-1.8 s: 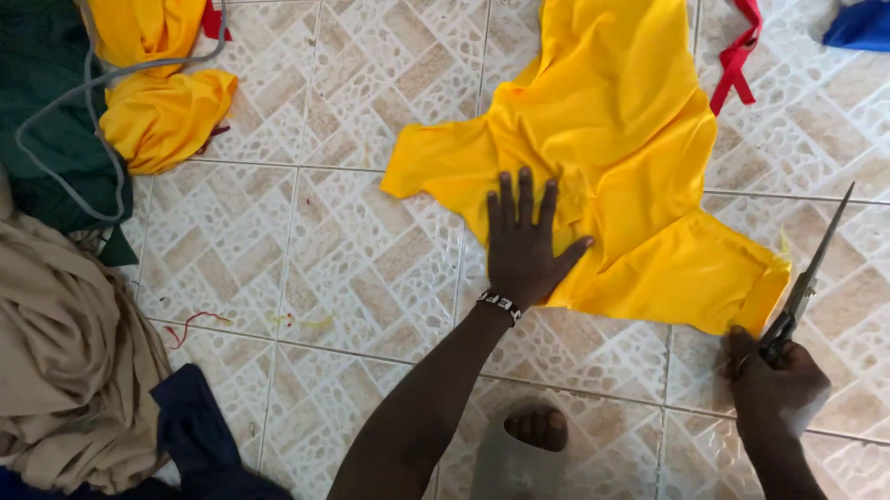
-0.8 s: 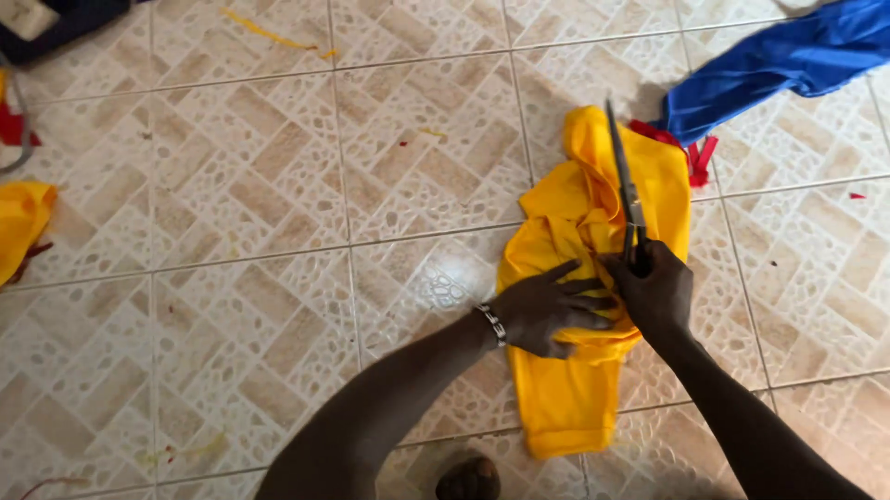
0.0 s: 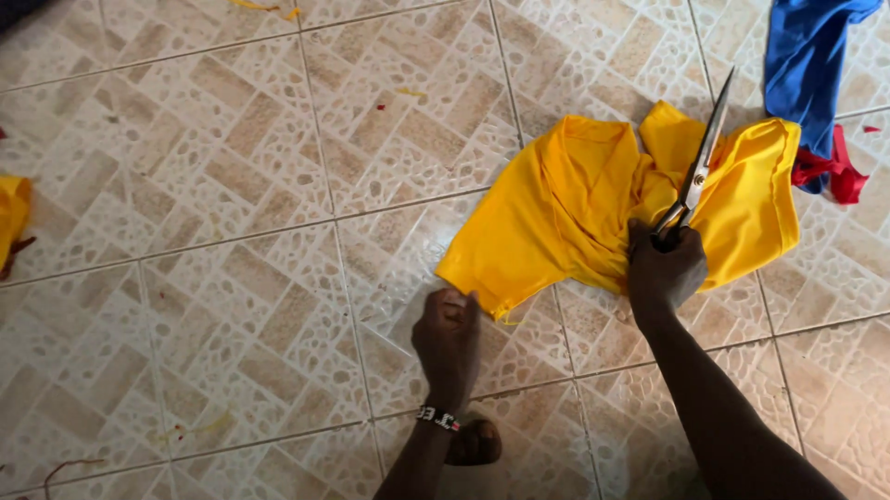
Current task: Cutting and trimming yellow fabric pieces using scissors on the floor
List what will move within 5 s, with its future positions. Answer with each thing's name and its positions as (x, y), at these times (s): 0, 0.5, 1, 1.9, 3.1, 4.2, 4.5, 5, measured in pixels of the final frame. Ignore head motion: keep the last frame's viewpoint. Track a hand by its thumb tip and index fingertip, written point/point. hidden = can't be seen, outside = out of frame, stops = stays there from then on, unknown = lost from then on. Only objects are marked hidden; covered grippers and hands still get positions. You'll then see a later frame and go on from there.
yellow t-shirt: (629, 206) (633, 208) (623, 211) (659, 215) (654, 221) (655, 225) (657, 221) (630, 224)
large black-handled scissors: (698, 178) (692, 175) (688, 174) (655, 198) (647, 211) (631, 209) (626, 210) (636, 214)
left hand: (475, 294)/(460, 294) (505, 282)/(492, 306) (462, 260)/(452, 280) (593, 135)/(597, 139) (578, 126)/(583, 128) (579, 123)/(586, 124) (579, 124)/(586, 124) (326, 284)/(327, 296)
right hand: (634, 224)/(663, 240) (636, 223)/(661, 236) (638, 226)/(660, 238) (679, 224)/(664, 251) (708, 218)/(685, 265) (698, 217)/(668, 263) (679, 221)/(659, 256) (684, 233)/(660, 267)

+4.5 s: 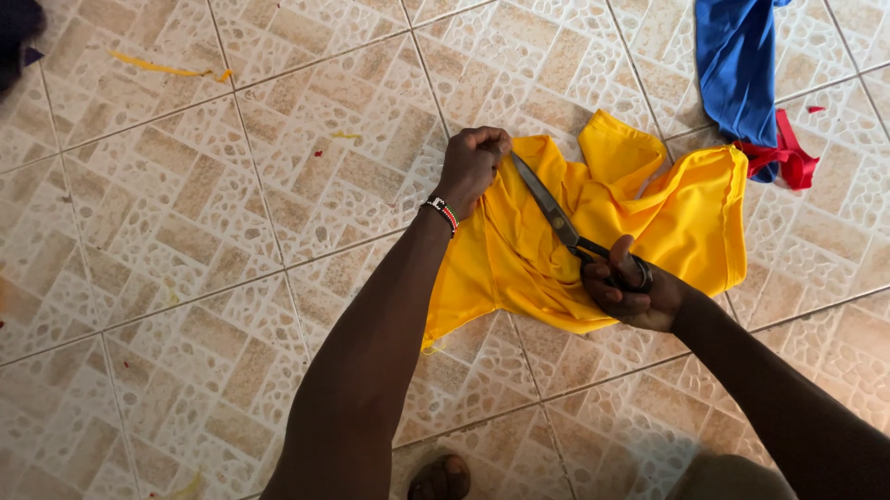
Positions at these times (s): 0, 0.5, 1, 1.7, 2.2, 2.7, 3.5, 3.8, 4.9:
yellow t-shirt: (591, 236) (566, 241) (556, 259) (564, 240) (551, 234) (545, 235) (531, 245) (527, 246) (520, 250)
large black-handled scissors: (563, 226) (570, 231) (553, 250) (545, 249) (450, 323) (440, 326) (427, 355) (422, 348) (406, 355)
left hand: (507, 147)/(514, 146) (268, 337)/(271, 349) (396, 347)/(390, 354) (410, 245)/(432, 234) (374, 231)/(375, 216) (382, 267)/(379, 253) (355, 260)/(360, 264) (354, 262)/(359, 266) (374, 300)/(379, 287)
right hand: (616, 233)/(600, 270) (616, 246)/(601, 282) (570, 267)/(574, 290) (550, 268)/(560, 281) (462, 351)/(476, 382) (451, 351)/(465, 383) (462, 379)/(466, 414) (458, 369)/(458, 410) (435, 379)/(428, 418)

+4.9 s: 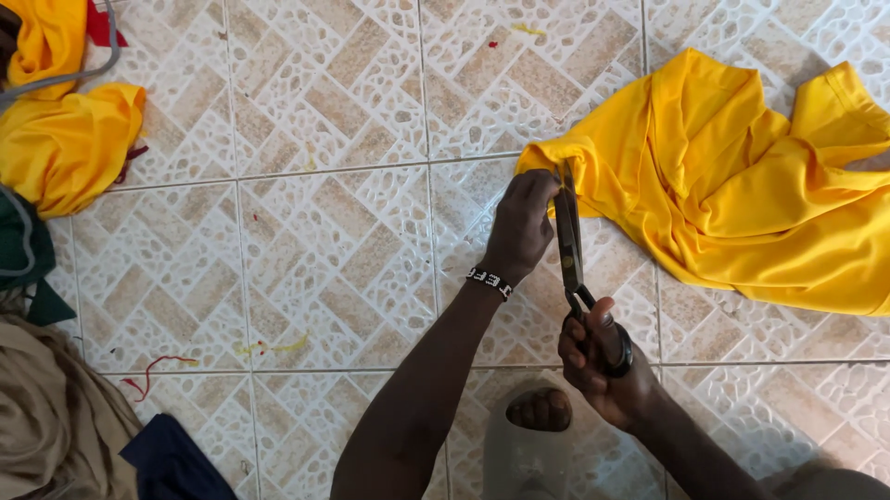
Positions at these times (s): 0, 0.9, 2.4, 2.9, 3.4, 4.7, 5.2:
large black-handled scissors: (572, 271) (575, 291) (590, 278) (587, 279) (585, 278) (569, 283) (568, 285)
left hand: (541, 209)/(558, 194) (532, 170)/(533, 176) (440, 149)/(421, 165) (545, 189)/(535, 170) (513, 172)/(522, 175) (519, 184)/(519, 180) (520, 180)/(519, 180)
right hand: (605, 301)/(580, 339) (615, 330)/(595, 362) (624, 309)/(603, 343) (614, 306)/(596, 341) (612, 305)/(596, 341) (603, 316)/(592, 352) (596, 315)/(584, 350)

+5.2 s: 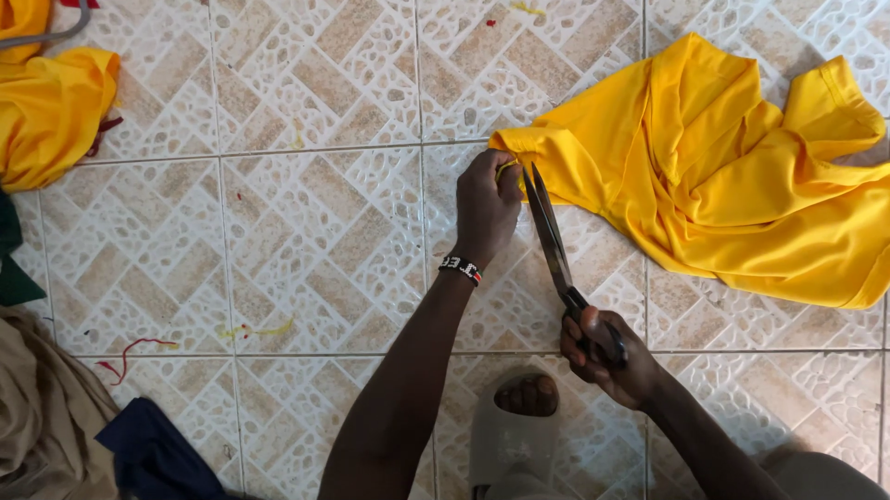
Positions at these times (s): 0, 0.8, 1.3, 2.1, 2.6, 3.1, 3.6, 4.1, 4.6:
large black-handled scissors: (560, 271) (559, 281) (554, 281) (553, 282) (551, 283) (590, 210) (592, 164) (616, 163) (663, 144)
left hand: (515, 163)/(514, 163) (505, 180)/(509, 175) (503, 173)/(506, 170) (498, 174)/(500, 174) (439, 176)/(446, 179) (523, 192)/(491, 182) (519, 190)/(504, 192) (557, 196)/(548, 190) (565, 193)/(576, 146)
right hand: (587, 301)/(574, 336) (594, 319)/(582, 352) (586, 318)/(576, 349) (592, 319)/(579, 353) (584, 341)/(586, 354) (556, 272)/(577, 291) (543, 227)/(575, 236) (558, 222)/(590, 235) (599, 213)/(624, 228)

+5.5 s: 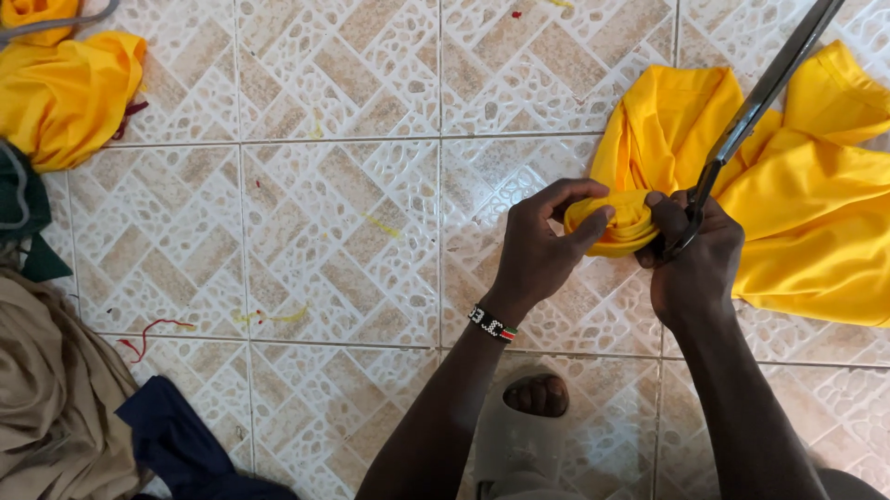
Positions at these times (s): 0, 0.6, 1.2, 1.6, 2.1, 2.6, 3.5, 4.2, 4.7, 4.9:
yellow t-shirt: (751, 194) (757, 189) (753, 190) (750, 189) (750, 188) (740, 180) (749, 179) (757, 179) stops
large black-handled scissors: (730, 139) (721, 151) (701, 147) (700, 137) (690, 144) (611, 224) stops
left hand: (606, 215)/(606, 196) (597, 211)/(602, 209) (580, 203)/(587, 209) (589, 211)/(589, 206) (564, 190)/(571, 197) (548, 118)/(555, 121) (566, 113)/(569, 118) (561, 106)/(570, 110) stops
right hand: (650, 197)/(673, 223) (631, 198)/(649, 220) (624, 203)/(645, 224) (622, 199)/(642, 220) (615, 206)/(646, 221) (600, 277)/(609, 305) (617, 260)/(609, 298) (630, 257)/(617, 299) (628, 250)/(621, 298) (626, 243)/(619, 293)

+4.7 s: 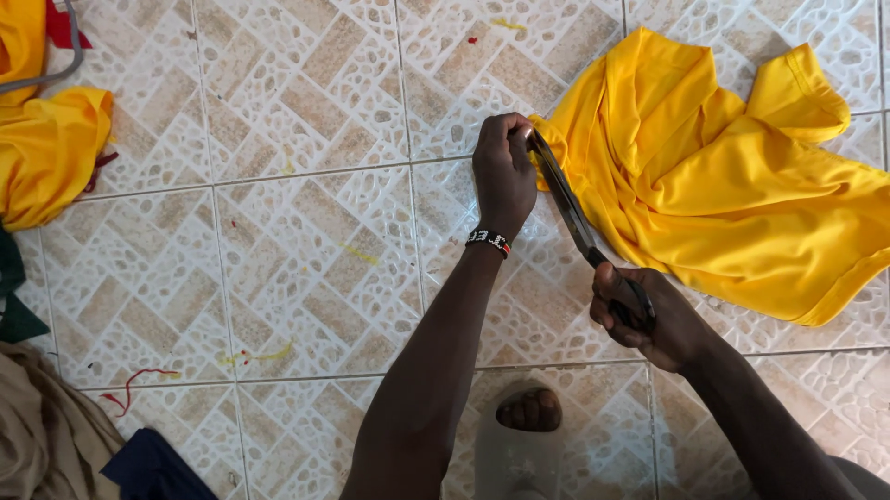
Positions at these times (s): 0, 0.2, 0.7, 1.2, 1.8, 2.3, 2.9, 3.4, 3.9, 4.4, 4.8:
yellow t-shirt: (709, 181) (710, 181) (707, 186) (693, 181) (690, 180) (683, 181) stops
large black-handled scissors: (578, 232) (578, 229) (591, 212) (545, 103) (600, 190) (592, 257) (591, 251) (589, 252) (583, 246) (576, 244) (574, 242)
left hand: (520, 123)/(526, 126) (521, 123)/(526, 128) (481, 136)/(487, 135) (490, 158)/(491, 179) (488, 168)/(499, 167) (526, 200)/(506, 154) (522, 208)/(498, 155) (523, 205)/(505, 152) (520, 210)/(507, 149) (523, 211)/(508, 157) (535, 218)/(523, 161)
right hand: (598, 259)/(598, 307) (595, 253)/(595, 302) (584, 264)/(595, 286) (503, 186)/(532, 178) (560, 261)/(587, 262) (580, 322)/(620, 326) (591, 312)/(632, 306) (583, 318)/(628, 311) (580, 314)/(623, 304) (583, 318)/(622, 313) (568, 321)/(609, 312)

